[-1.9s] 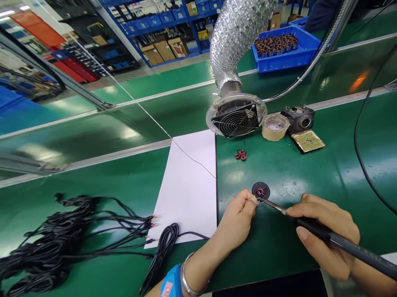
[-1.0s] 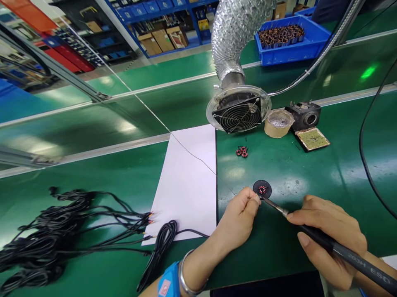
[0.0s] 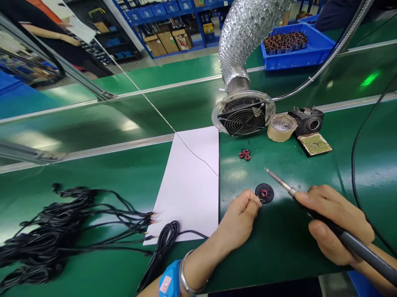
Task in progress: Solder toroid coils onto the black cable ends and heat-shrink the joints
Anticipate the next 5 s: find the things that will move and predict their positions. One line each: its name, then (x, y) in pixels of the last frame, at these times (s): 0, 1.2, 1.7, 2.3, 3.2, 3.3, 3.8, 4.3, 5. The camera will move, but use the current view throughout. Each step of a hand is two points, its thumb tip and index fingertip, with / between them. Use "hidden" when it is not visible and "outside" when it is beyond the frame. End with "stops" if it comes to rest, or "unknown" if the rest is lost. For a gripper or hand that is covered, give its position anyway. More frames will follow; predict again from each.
soldering iron: (329, 223) (324, 245) (324, 237) (324, 229) (323, 233) (324, 235) (317, 212) (285, 195) (286, 205)
right hand: (311, 220)/(300, 197) (314, 234)/(298, 229) unknown

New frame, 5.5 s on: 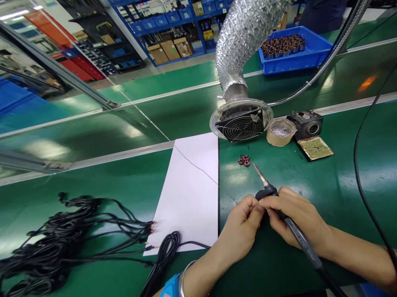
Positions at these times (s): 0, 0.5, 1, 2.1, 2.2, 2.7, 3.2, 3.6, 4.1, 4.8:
soldering iron: (284, 216) (284, 219) (336, 218) (337, 225) (336, 224) (338, 220) (314, 177) (284, 204) (296, 197) (295, 208)
bundled black cable: (164, 258) (165, 259) (172, 263) (175, 258) (175, 258) (173, 258) (170, 258) (169, 254) (165, 253) (166, 251)
red toroid coil: hidden (263, 201) (266, 201) (266, 201) (266, 201) (266, 201) (266, 201) (264, 202) (284, 208) (285, 218)
thin solder wire: (174, 145) (178, 139) (179, 145) (181, 150) (180, 150) (179, 148) (175, 149) (171, 148) (185, 135) (185, 135)
left hand: (266, 202)/(260, 217) (271, 204)/(264, 213) (264, 199)/(263, 207) (267, 199)/(262, 209) (267, 199)/(263, 209) (267, 198)/(263, 208) (271, 215)/(257, 208) (267, 214)/(262, 206) (267, 214)/(270, 216) (270, 222)/(278, 225)
right hand: (272, 210)/(260, 206) (276, 208)/(262, 212) (314, 214)/(303, 203) (320, 224)/(305, 213) (319, 225)/(306, 214) (319, 219)/(308, 210) (297, 173)/(289, 167) (272, 204)/(264, 203) (280, 214)/(276, 199) (283, 215)/(270, 209)

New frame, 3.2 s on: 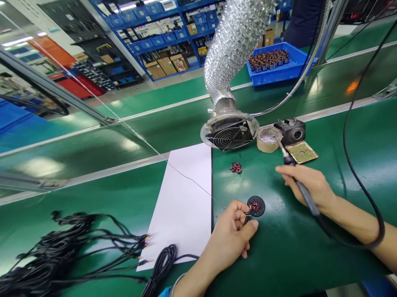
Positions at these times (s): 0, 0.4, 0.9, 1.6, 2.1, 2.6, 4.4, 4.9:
soldering iron: (298, 180) (272, 207) (282, 199) (281, 211) (281, 212) (282, 207) (290, 212) (265, 200)
bundled black cable: (162, 269) (161, 266) (158, 263) (159, 262) (158, 264) (158, 264) (155, 265) (165, 253)
red toroid coil: (255, 207) (254, 207) (271, 211) (272, 221) (273, 229) hidden hidden hidden
thin solder wire: (167, 162) (163, 161) (177, 148) stops
left hand: (261, 220)/(249, 213) (258, 219)/(254, 211) (257, 219)/(261, 220) (259, 226)/(268, 228) (259, 225)/(266, 227) (258, 226)/(265, 226) (258, 224)/(267, 224) (186, 267)/(186, 250)
right hand: (283, 177)/(275, 171) (262, 208)/(254, 208) (267, 217)/(263, 203) (270, 219)/(258, 213) (268, 219)/(258, 213) (270, 221)/(257, 207) (273, 217)/(263, 211) unknown

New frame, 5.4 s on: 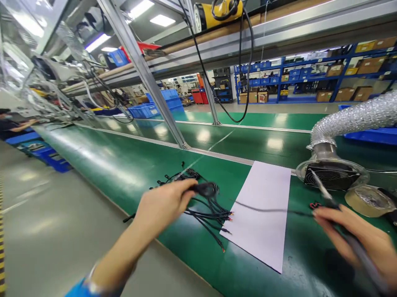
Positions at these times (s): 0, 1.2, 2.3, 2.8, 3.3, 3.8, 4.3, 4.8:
soldering iron: (347, 233) outside (381, 287) (385, 288) (393, 287) (370, 281) (376, 277) (386, 278)
bundled black cable: (205, 190) (219, 164) stops
red toroid coil: hidden hidden (341, 265) (345, 261) (351, 259) (353, 260) (356, 261) (347, 263)
thin solder wire: (283, 166) (283, 166) (283, 166) (290, 164) (288, 168) (288, 165) (293, 166) (305, 168)
left hand: (194, 192)/(197, 185) (295, 207)/(293, 200) (336, 278)/(326, 263) (348, 273)/(342, 283) (337, 267)/(328, 263) (339, 254)/(328, 259) (338, 254)/(328, 262) (335, 272)/(336, 261)
right hand: (307, 214)/(301, 205) (374, 246)/(365, 233) (363, 277)/(353, 262) (361, 277)/(355, 263) (361, 267)/(362, 259) (362, 270)/(339, 251) (365, 274)/(347, 251) (364, 268)/(355, 249)

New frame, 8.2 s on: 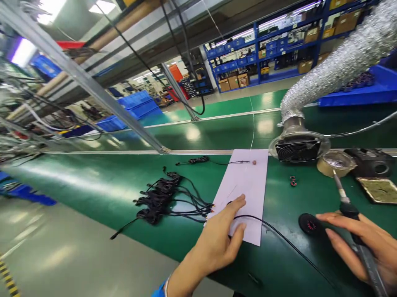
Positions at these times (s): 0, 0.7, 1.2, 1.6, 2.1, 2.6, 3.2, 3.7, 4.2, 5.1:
soldering iron: hidden (335, 253) outside (346, 222) (347, 224) (339, 227) (347, 231) (347, 240) (340, 234) (337, 235)
bundled black cable: (228, 216) (242, 227) (233, 225) (240, 219) stops
thin solder wire: (254, 132) (254, 132) (261, 152) (247, 149) (255, 145) (256, 144) (262, 143) (262, 144) (255, 145) (246, 151)
left hand: (240, 226)/(246, 205) (319, 265)/(308, 215) (326, 279)/(328, 279) (307, 221)/(303, 228) (315, 230)/(309, 237) (306, 236)/(305, 238) (312, 230)/(316, 242) (312, 231)/(311, 247) (306, 217)/(304, 228) (308, 232)/(304, 242)

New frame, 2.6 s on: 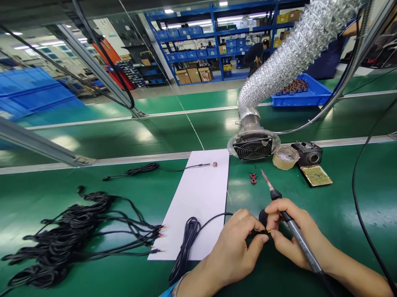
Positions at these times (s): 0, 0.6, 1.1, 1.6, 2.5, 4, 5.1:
soldering iron: (288, 220) (293, 224) (293, 233) (288, 226) (286, 228) (318, 232) (318, 246)
thin solder wire: (202, 147) (206, 146) (206, 147) (200, 149) (189, 156) (203, 157) (204, 157)
left hand: (262, 235)/(262, 237) (266, 230)/(271, 239) (266, 231)/(267, 246) (261, 218)/(261, 227) (264, 230)/(261, 241) (262, 216)/(259, 227) (261, 216)/(261, 227)
right hand: (274, 231)/(267, 215) (276, 229)/(269, 215) (273, 228)/(273, 230) (267, 228)/(270, 220) (272, 225)/(266, 226) (303, 228)/(295, 222) (305, 246)/(291, 233)

